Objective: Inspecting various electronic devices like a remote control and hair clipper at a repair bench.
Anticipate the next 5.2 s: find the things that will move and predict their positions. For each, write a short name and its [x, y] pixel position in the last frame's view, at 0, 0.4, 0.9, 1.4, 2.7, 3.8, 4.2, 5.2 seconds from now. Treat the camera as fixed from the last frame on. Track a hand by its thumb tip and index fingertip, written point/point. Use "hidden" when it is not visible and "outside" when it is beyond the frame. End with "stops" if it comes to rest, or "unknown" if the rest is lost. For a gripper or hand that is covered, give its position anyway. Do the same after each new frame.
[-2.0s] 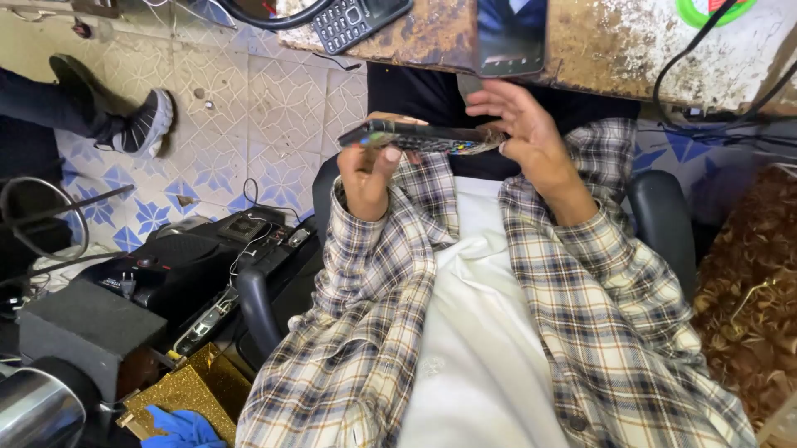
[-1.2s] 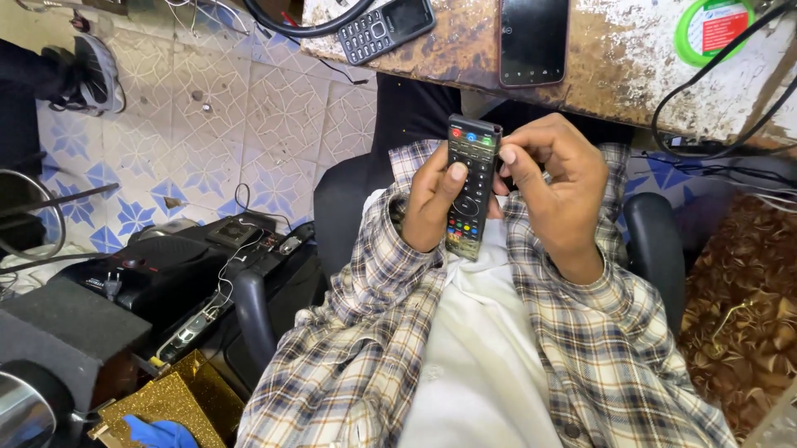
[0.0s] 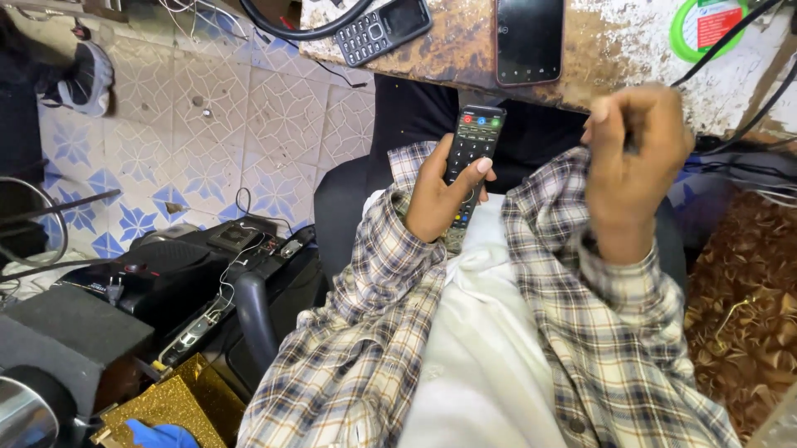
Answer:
black TV remote control: [467, 172] [461, 181] [459, 189] [457, 217] [453, 187] [465, 185] [470, 183] [470, 177]
left hand: [486, 160]/[485, 151] [478, 165]/[479, 157] [465, 162]/[477, 166] [454, 170]/[471, 214] [424, 156]/[400, 104] [429, 148]/[427, 104] [445, 154]/[427, 98] [428, 149]/[433, 94]
right hand: [609, 97]/[605, 115] [615, 89]/[637, 102] [641, 87]/[651, 105] [477, 174]/[484, 162] [442, 217]/[442, 196] [456, 209]/[465, 198] [464, 200]/[473, 168] [465, 189]/[474, 162]

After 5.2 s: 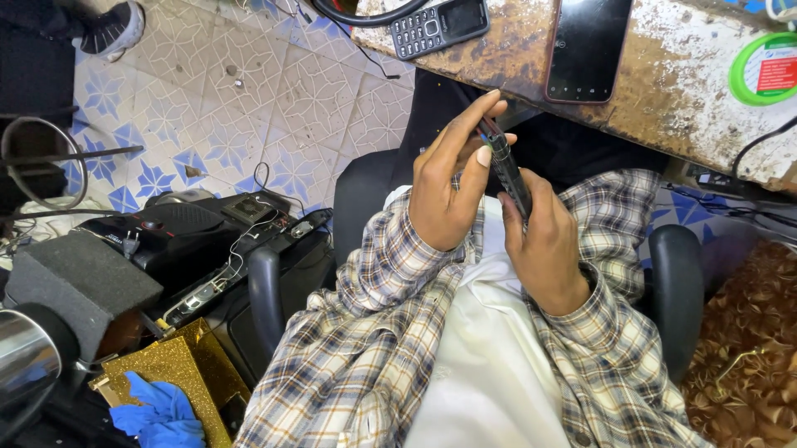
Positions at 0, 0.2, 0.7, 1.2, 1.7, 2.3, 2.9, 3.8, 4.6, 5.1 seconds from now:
black TV remote control: [512, 184] [513, 184] [514, 185] [518, 203] [532, 228] [514, 215] [517, 234] [503, 205] [479, 148] [454, 134]
left hand: [479, 150]/[493, 96] [484, 154]/[494, 97] [490, 154]/[495, 97] [478, 152]/[495, 116] [523, 180]/[521, 111] [495, 163]/[494, 118] [504, 173]/[529, 144] [480, 150]/[484, 130] [483, 163]/[502, 135] [485, 163]/[475, 142]
right hand: [501, 196]/[516, 171] [500, 194]/[515, 169] [502, 194]/[514, 172] [505, 223]/[485, 234] [558, 244]/[519, 273] [513, 204]/[484, 218] [542, 180]/[541, 141] [521, 210]/[522, 169] [517, 212]/[517, 240] [495, 225]/[512, 208]

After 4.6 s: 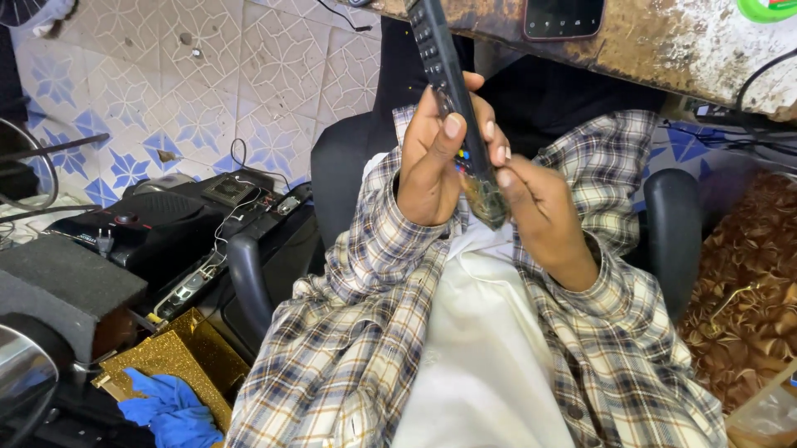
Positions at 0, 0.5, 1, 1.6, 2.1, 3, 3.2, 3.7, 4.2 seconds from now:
black TV remote control: [453, 102] [422, 87] [433, 81] [424, 105] [416, 111] [435, 106] [405, 99] [365, 92] [317, 89]
crumpled strip of clear tape: hidden hidden hidden hidden hidden hidden [439, 217] [438, 207] [446, 193]
left hand: [459, 119]/[479, 83] [459, 119]/[447, 94] [442, 109]/[453, 78] [435, 135]/[462, 48] [410, 136]/[483, 50] [446, 131]/[474, 49] [428, 132]/[433, 35] [415, 109]/[357, 40] [342, 101]/[323, 37]
right hand: [502, 171]/[505, 201] [478, 189]/[497, 168] [495, 176]/[504, 151] [441, 243]/[462, 215] [440, 241]/[462, 202] [445, 234]/[475, 238] [442, 226]/[475, 245] [452, 218]/[477, 233] [463, 198]/[482, 215]

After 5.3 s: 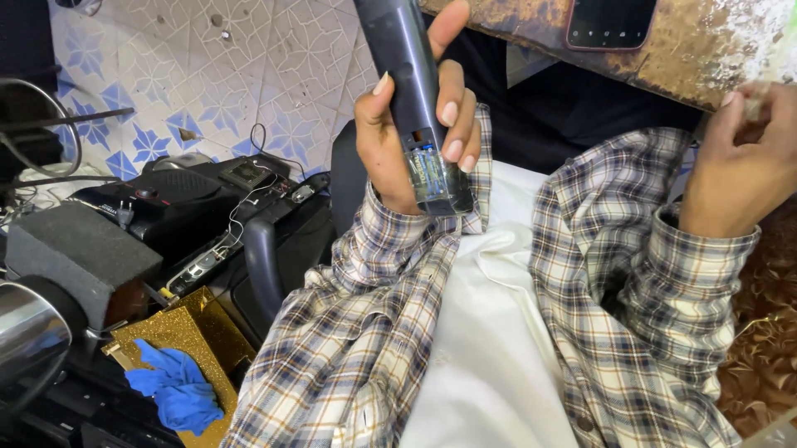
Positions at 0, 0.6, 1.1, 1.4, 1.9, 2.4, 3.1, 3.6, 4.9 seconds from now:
black TV remote control: [411, 87] [435, 98] [463, 111] [457, 105] [412, 103] [405, 111] [391, 134] [395, 158] [413, 146]
crumpled strip of clear tape: [751, 102] [691, 49] stops
left hand: [392, 79]/[460, 10] [404, 73]/[499, 86] [429, 90]/[534, 120] [429, 87]/[526, 99] [456, 133]/[481, 80] [453, 141]/[470, 84] [439, 166]/[452, 102] [455, 190]/[457, 121] [439, 196]/[480, 123]
right hand: [744, 94]/[737, 98] [610, 173]/[639, 159] [499, 249]/[525, 221] [512, 229]/[529, 209] [536, 197]/[528, 178] [532, 191]/[531, 182] [534, 195]/[533, 187] [535, 187]/[532, 191] [545, 194]/[545, 201]

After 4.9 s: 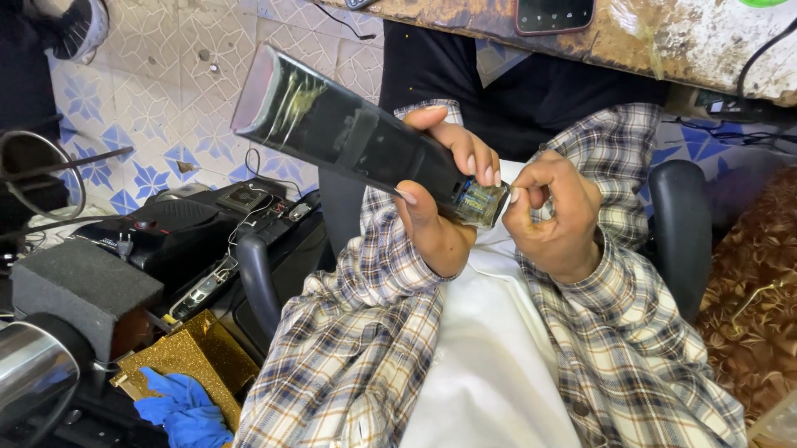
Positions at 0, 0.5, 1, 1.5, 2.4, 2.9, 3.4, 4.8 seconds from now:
black TV remote control: [376, 147] [378, 122] [385, 131] [373, 137] [413, 114] [419, 115] [418, 113] [429, 115]
left hand: [405, 191]/[438, 118] [371, 164]/[443, 106] [366, 177]/[469, 137] [337, 225]/[438, 170] [380, 121]/[463, 92] [390, 127]/[467, 101] [388, 123]/[462, 102] [429, 98]/[434, 51]
right hand: [520, 183]/[521, 189] [547, 219]/[528, 170] [533, 195]/[523, 196] [629, 103]/[619, 114] outside/[717, 28] unknown

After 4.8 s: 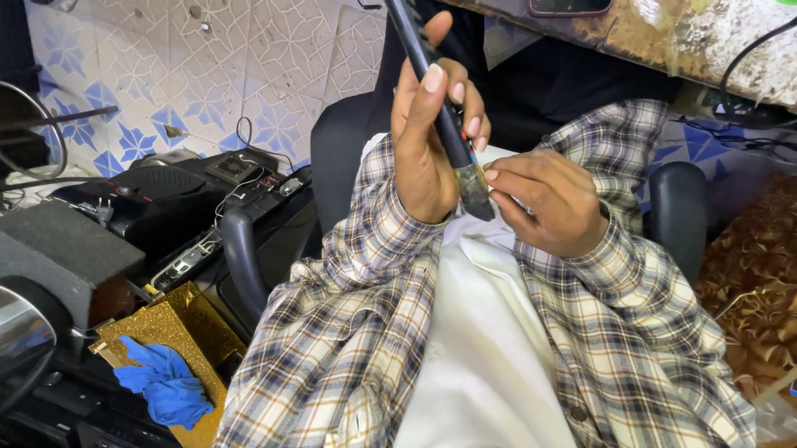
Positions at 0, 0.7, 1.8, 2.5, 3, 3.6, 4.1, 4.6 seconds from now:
black TV remote control: [436, 93] [431, 76] [422, 99] [427, 99] [422, 89] [404, 110] [339, 73] [263, 69]
left hand: [437, 74]/[446, 22] [445, 71]/[428, 59] [495, 123]/[420, 96] [464, 112]/[433, 43] [488, 112]/[416, 20] [397, 101]/[417, 47] [355, 69]/[356, 38] [278, 55]/[269, 19]
right hand: [493, 190]/[493, 178] [511, 176]/[502, 158] [502, 157]/[506, 151] [585, 100]/[576, 114] [498, 185]/[507, 180] [506, 143]/[511, 150] [444, 260]/[449, 263] [523, 162]/[509, 172]

